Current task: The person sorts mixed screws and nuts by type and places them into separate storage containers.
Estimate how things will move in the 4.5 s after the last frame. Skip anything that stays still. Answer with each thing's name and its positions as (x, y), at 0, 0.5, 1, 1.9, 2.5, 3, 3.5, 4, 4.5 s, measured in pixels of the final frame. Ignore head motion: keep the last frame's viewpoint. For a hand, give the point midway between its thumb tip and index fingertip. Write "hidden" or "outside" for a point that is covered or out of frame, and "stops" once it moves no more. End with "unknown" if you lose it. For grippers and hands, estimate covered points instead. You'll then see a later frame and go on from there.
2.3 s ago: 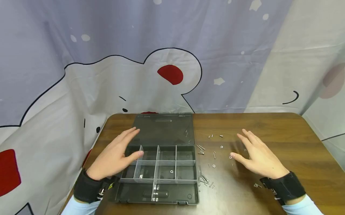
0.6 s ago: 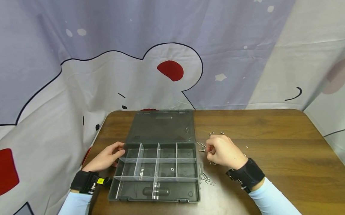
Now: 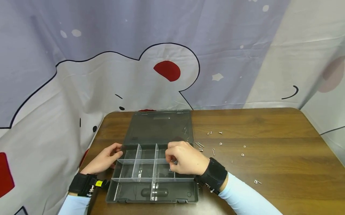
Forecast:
silver hex nut: (170, 163) (163, 168) (164, 171) stops
silver hex nut: (243, 155) (243, 155) (243, 155) (240, 154) (240, 154) (211, 151) (175, 155) (167, 157) (168, 159)
right hand: (171, 162) (162, 167) (164, 163) (234, 150) (238, 153) (210, 151) (174, 153) (166, 157) (164, 158)

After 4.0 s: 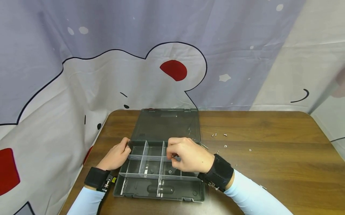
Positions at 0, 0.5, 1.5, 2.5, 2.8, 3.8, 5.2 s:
silver hex nut: (171, 158) (172, 160) (173, 175) stops
small silver nut: (250, 150) (250, 150) hidden (246, 150) (236, 150) (173, 161) (179, 172)
right hand: (171, 159) (169, 160) (228, 143) (245, 150) (236, 149) (173, 159) (178, 157)

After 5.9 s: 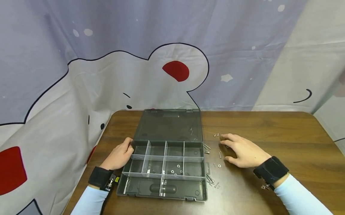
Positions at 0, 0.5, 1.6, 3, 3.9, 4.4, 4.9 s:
silver hex nut: (227, 146) (227, 148) (195, 156) (175, 170) stops
right hand: (219, 148) (224, 148) (195, 155) (164, 168) (204, 156) (213, 163) (215, 164)

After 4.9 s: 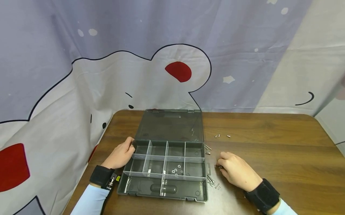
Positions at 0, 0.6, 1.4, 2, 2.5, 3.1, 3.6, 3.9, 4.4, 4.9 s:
silver hex nut: (220, 167) (220, 166) (184, 157) (176, 160) (182, 169) stops
right hand: (216, 165) (220, 165) (183, 157) (176, 160) (167, 163) (195, 148) (215, 136) (219, 135) (224, 136) (228, 138)

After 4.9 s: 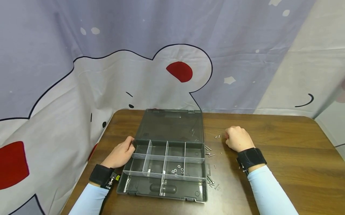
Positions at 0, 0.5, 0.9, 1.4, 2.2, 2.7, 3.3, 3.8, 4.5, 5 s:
short silver screw: (227, 138) (218, 144) (206, 153) (197, 165) (188, 174) stops
short silver screw: (219, 136) (219, 136) (219, 136) (219, 136) hidden hidden (218, 137) (220, 139) (217, 147) (205, 155)
right hand: (228, 139) (216, 143) (205, 153) (196, 165) (194, 153) (211, 138) (216, 138) (222, 143) (219, 145) (205, 154)

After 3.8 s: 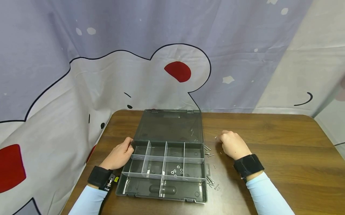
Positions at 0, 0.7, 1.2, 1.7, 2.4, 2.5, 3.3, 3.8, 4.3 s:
short silver screw: (219, 139) (217, 147) (204, 155) (201, 160) hidden hidden (189, 177) stops
right hand: (221, 142) (218, 145) (204, 154) (201, 160) (189, 157) (190, 155) (211, 135) (214, 139) (218, 143)

